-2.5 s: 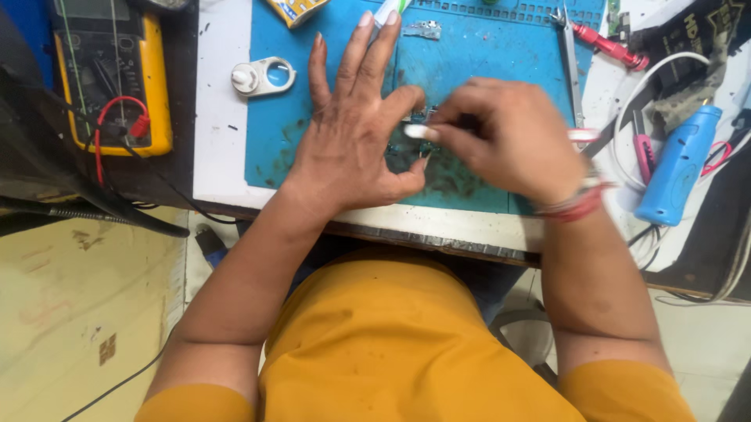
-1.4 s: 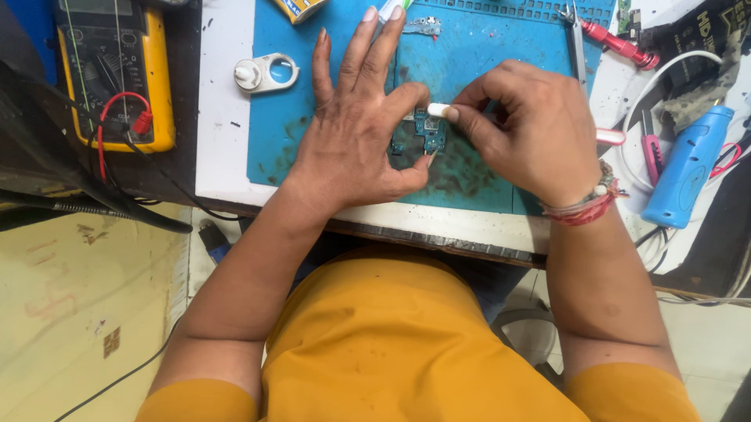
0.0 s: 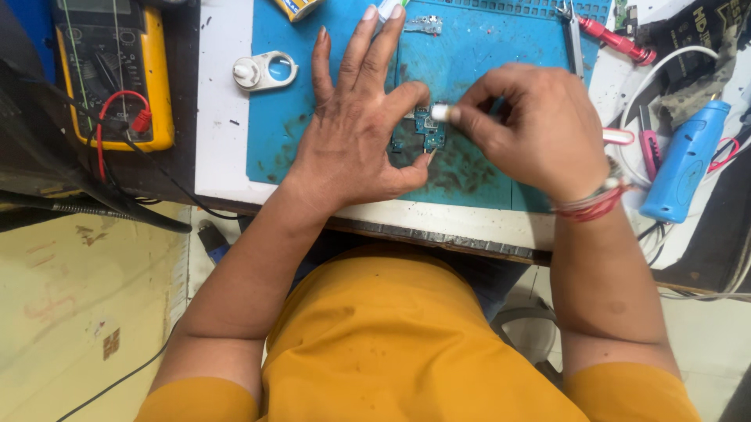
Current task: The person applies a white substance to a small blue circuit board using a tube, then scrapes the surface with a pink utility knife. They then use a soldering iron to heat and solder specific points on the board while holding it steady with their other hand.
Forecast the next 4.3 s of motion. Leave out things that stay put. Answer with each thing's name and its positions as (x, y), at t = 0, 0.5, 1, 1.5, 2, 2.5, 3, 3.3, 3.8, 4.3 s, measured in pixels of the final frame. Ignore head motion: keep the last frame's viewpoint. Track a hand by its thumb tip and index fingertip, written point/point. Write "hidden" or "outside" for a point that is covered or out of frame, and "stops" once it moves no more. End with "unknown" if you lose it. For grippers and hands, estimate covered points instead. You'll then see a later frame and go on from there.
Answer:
white and pink toothbrush: (441, 113) (444, 108) (438, 123) (471, 82) (433, 113) (437, 124) (437, 115) (455, 97) (454, 109) (441, 110)
left hand: (422, 153)/(414, 110) (423, 153)/(417, 109) (421, 156)/(415, 109) (422, 158)/(413, 111) (421, 154)/(415, 108) (419, 160)/(414, 112) (421, 159)/(416, 110) (423, 156)/(415, 111) (415, 121)/(409, 98) (415, 133)/(414, 106)
right hand: (448, 115)/(470, 110) (455, 107)/(473, 103) (448, 128)/(464, 117) (488, 81)/(499, 81) (437, 116)/(460, 108) (446, 131)/(467, 121) (441, 119)/(467, 112) (460, 97)/(489, 95) (467, 114)/(484, 106) (451, 112)/(469, 103)

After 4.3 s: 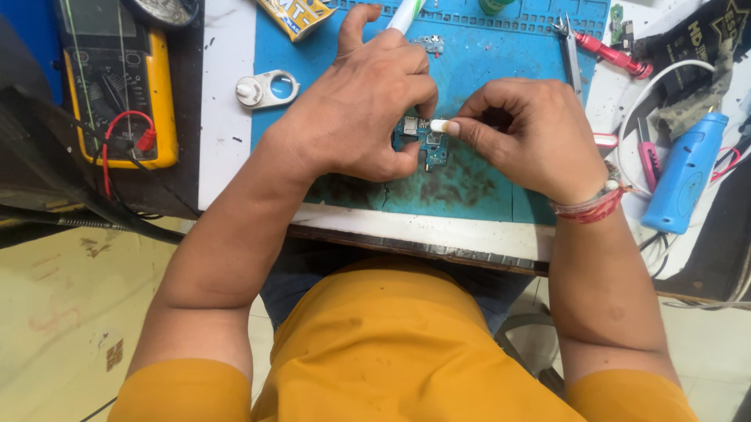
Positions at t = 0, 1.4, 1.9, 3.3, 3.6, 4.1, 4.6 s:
white and pink toothbrush: (439, 125) (429, 128) (427, 127) (445, 131) (436, 127) (447, 132) (454, 128)

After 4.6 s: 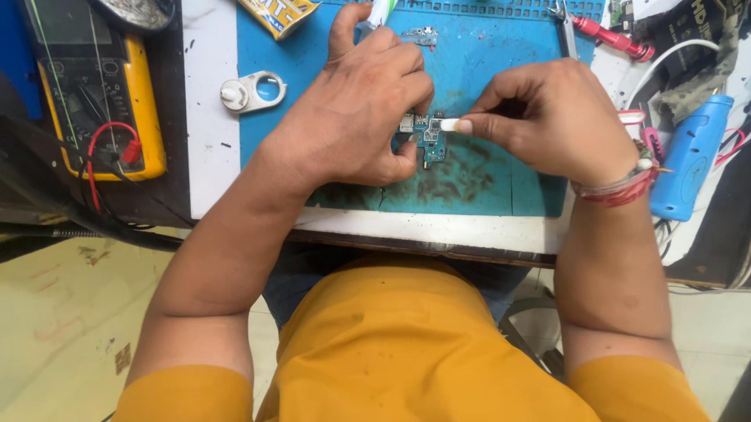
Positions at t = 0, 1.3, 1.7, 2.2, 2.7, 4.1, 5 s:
white and pink toothbrush: (449, 124) (447, 131) (469, 99) (438, 125) (434, 140) (440, 144) (458, 104)
right hand: (457, 127)/(473, 120) (457, 133)/(473, 126) (479, 99)/(499, 97) (447, 128)/(467, 119) (442, 141)/(460, 132) (450, 144)/(469, 135) (471, 104)/(497, 103)

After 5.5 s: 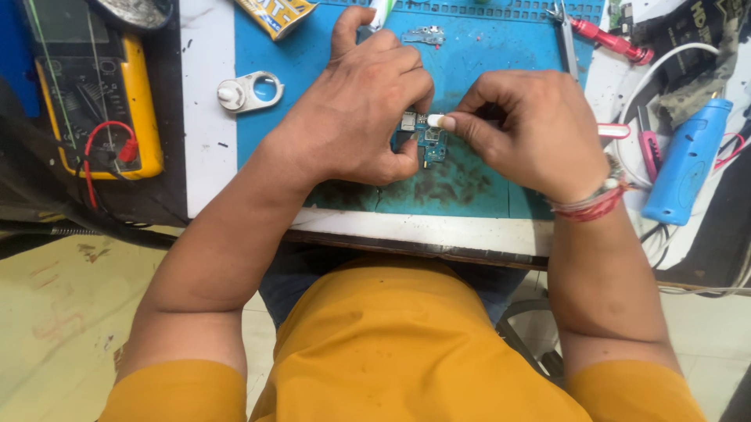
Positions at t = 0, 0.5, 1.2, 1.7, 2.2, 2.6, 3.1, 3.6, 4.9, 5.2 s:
white and pink toothbrush: (435, 121) (447, 126) (442, 127) (435, 127) (424, 125) (436, 126) (432, 126) (451, 130) (431, 126) (433, 124)
right hand: (446, 125)/(470, 116) (454, 128)/(474, 118) (448, 127)/(468, 120) (447, 133)/(468, 124) (433, 130)/(456, 118) (449, 133)/(476, 123) (440, 131)/(465, 120) (456, 134)/(485, 129) (441, 133)/(467, 122) (441, 129)/(470, 122)

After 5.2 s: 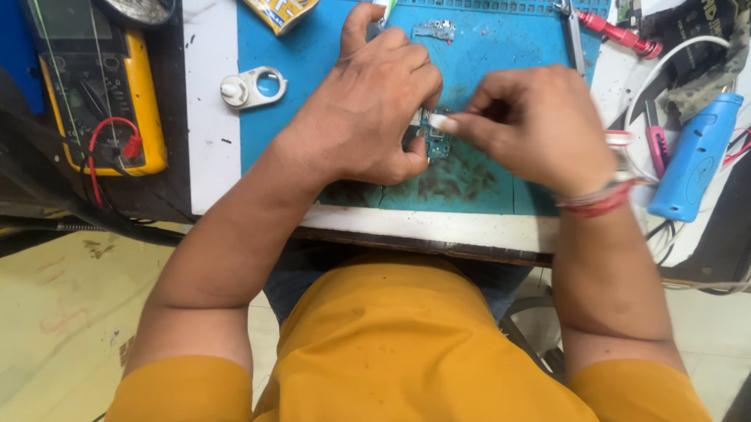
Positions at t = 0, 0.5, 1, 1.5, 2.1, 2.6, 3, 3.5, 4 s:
white and pink toothbrush: (438, 121) (458, 125) (437, 123) (470, 116) (455, 123) (442, 141) (438, 137) (420, 127) (453, 98)
small blue circuit board: (434, 135) (436, 130) (435, 136) (438, 132) (436, 142) (428, 126) (425, 124) (424, 120) (429, 116)
left hand: (417, 140)/(416, 112) (419, 140)/(420, 109) (420, 138)/(421, 109) (419, 142)/(421, 113) (433, 175)/(429, 107) (419, 168)/(411, 104) (416, 161)/(406, 104) (415, 159)/(407, 101) (418, 154)/(411, 117)
right hand: (446, 126)/(475, 119) (465, 129)/(500, 123) (447, 131)/(478, 124) (479, 123)/(506, 123) (473, 130)/(481, 119) (455, 144)/(472, 130) (452, 140)/(468, 128) (429, 130)/(451, 118) (469, 98)/(496, 102)

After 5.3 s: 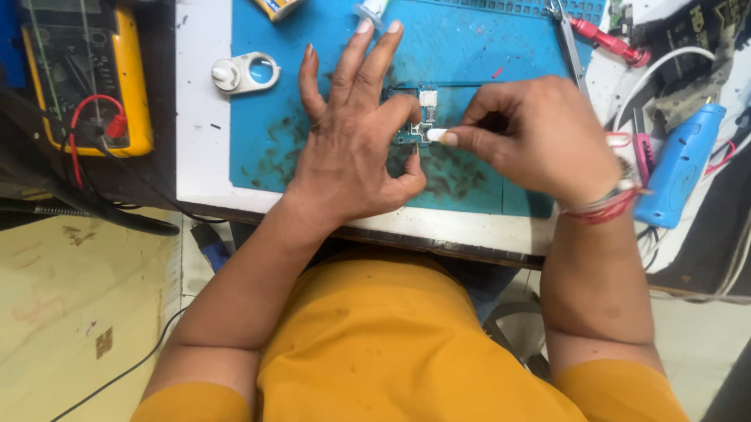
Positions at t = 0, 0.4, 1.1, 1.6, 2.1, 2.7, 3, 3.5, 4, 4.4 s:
white and pink toothbrush: (437, 135) (417, 134) (436, 136) (427, 137) (424, 128) (454, 114) (468, 70) (431, 129) (490, 98) (537, 73)
right hand: (444, 138)/(469, 128) (427, 141)/(449, 132) (444, 138)/(468, 131) (435, 139)/(459, 132) (428, 130)/(458, 124) (460, 115)/(490, 109) (482, 72)/(504, 81) (436, 131)/(466, 127) (574, 25)/(595, 29) (577, 70)/(588, 58)

